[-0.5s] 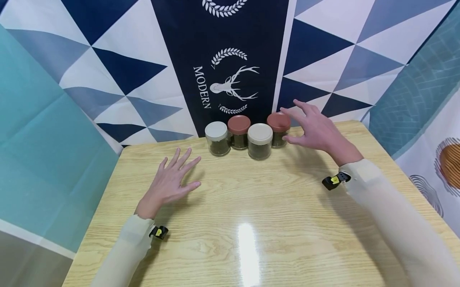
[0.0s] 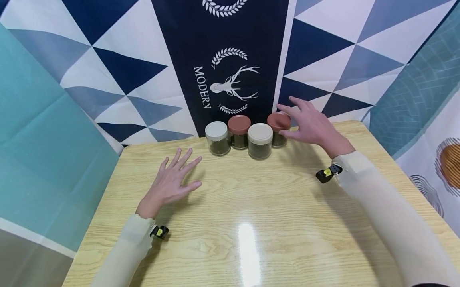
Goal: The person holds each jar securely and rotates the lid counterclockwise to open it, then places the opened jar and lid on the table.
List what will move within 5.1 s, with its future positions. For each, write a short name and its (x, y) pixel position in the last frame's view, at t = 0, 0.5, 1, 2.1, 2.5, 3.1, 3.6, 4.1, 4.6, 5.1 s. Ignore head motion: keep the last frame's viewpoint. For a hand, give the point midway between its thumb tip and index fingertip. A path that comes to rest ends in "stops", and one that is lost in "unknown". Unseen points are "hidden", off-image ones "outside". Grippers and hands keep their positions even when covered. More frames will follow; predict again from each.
right hand: (287, 119) (283, 112) (282, 115) (278, 123) (278, 125) (279, 126) (279, 127) (279, 128) (283, 123) (283, 117)

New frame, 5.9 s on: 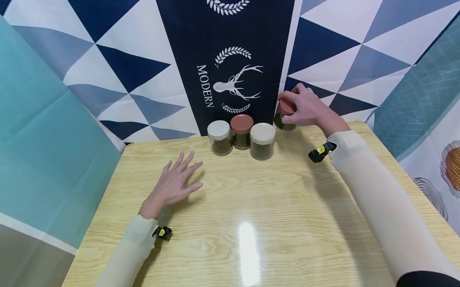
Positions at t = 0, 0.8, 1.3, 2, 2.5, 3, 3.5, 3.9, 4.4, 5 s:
clear jar of tea leaves: (284, 122) (279, 116) (277, 113) (278, 113) (277, 113) (277, 114) (274, 123) (269, 127) (261, 137) (256, 145)
reddish-brown jar lid: (287, 106) (291, 106) (294, 105) (297, 106) (298, 107) (300, 108) (297, 118) (293, 123) (285, 133) (282, 141)
right hand: (289, 109) (294, 107) (295, 104) (298, 103) (297, 104) (298, 106) (295, 114) (291, 119) (283, 130) (280, 139)

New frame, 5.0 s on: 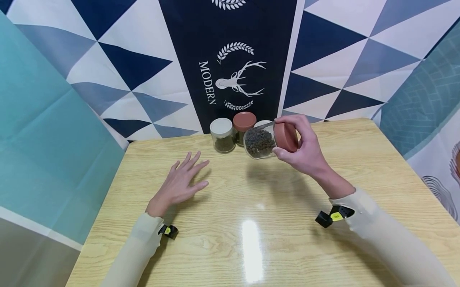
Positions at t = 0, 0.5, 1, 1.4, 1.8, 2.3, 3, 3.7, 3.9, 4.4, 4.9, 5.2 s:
clear jar of tea leaves: (259, 141) (257, 143) (257, 144) (255, 145) (254, 146) (253, 148) (247, 150) (246, 151) (245, 150) stops
reddish-brown jar lid: (285, 137) (283, 139) (282, 139) (281, 140) (280, 141) (278, 143) (271, 146) (268, 146) (267, 145) (265, 146) stops
left hand: (216, 171) (219, 161) (220, 153) (220, 151) (227, 149) (244, 154) (256, 152) stops
right hand: (283, 135) (281, 136) (280, 137) (279, 138) (278, 139) (276, 142) (269, 144) (265, 145) (264, 143) stops

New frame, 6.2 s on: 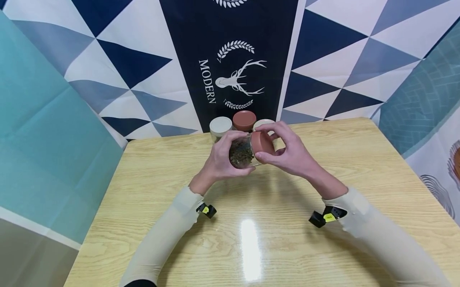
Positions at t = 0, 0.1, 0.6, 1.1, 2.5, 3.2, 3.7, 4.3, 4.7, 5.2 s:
right hand: (265, 142) (264, 143) (264, 145) (263, 151) (260, 147) (260, 149) (261, 155) (261, 151) (265, 139) (263, 147)

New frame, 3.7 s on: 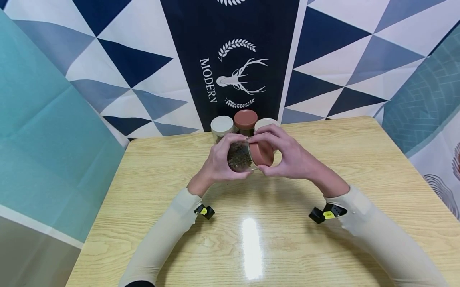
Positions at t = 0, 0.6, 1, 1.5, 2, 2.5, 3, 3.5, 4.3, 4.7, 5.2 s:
right hand: (262, 155) (263, 151) (267, 138) (264, 146) (263, 148) (261, 151) (265, 142) (264, 146) (263, 153) (263, 153) (266, 141)

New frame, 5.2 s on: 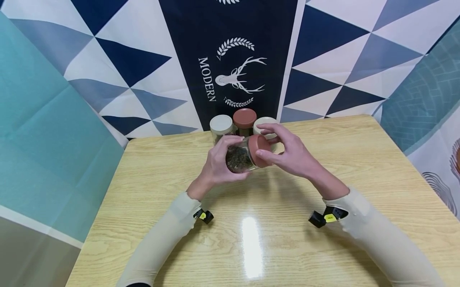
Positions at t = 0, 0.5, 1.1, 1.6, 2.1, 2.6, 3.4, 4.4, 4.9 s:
clear jar of tea leaves: (239, 157) (240, 157) (238, 158) (238, 157) (239, 157) (239, 157) (238, 155) (229, 155) (229, 155)
reddish-brown jar lid: (259, 148) (261, 149) (261, 153) (260, 149) (260, 148) (261, 148) (264, 147) (279, 143) (280, 147)
left hand: (253, 156) (254, 157) (252, 157) (252, 156) (252, 156) (253, 156) (249, 155) (237, 156) (236, 155)
right hand: (265, 140) (263, 145) (261, 153) (263, 144) (262, 145) (262, 146) (265, 146) (279, 141) (279, 149)

